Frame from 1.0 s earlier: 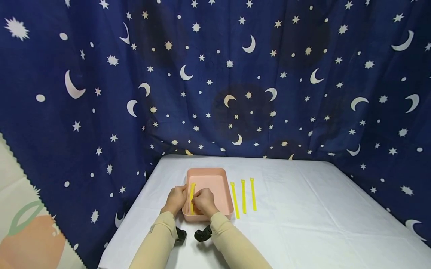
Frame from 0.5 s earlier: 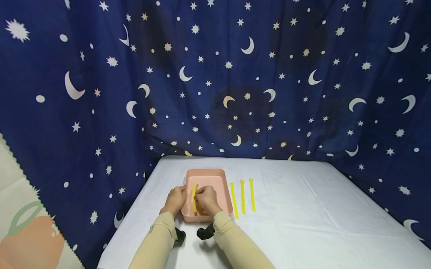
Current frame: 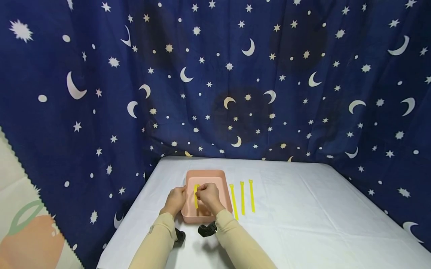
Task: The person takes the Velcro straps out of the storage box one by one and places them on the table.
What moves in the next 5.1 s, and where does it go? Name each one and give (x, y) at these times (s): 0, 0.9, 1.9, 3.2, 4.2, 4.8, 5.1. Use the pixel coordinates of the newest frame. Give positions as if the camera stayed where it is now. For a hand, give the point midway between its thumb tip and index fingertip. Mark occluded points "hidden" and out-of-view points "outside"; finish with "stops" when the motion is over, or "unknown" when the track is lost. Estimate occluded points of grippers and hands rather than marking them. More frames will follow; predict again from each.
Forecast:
yellow Velcro strap: (196, 197) (198, 190) (209, 178) (232, 173) (249, 177) (255, 181) (256, 182)
right hand: (203, 193) (204, 186) (216, 173) (240, 170) (257, 174) (263, 177) (265, 179)

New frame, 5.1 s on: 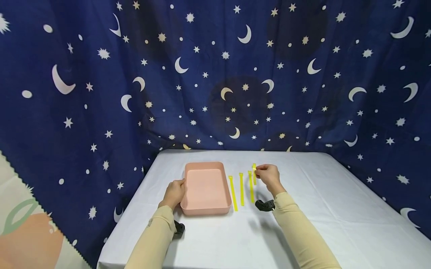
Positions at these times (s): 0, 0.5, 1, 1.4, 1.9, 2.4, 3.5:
yellow Velcro strap: (255, 174) (256, 177) (258, 181) (259, 183) (261, 187) stops
right hand: (263, 170) (265, 173) (266, 178) (268, 182) (271, 190) (273, 195) (270, 195)

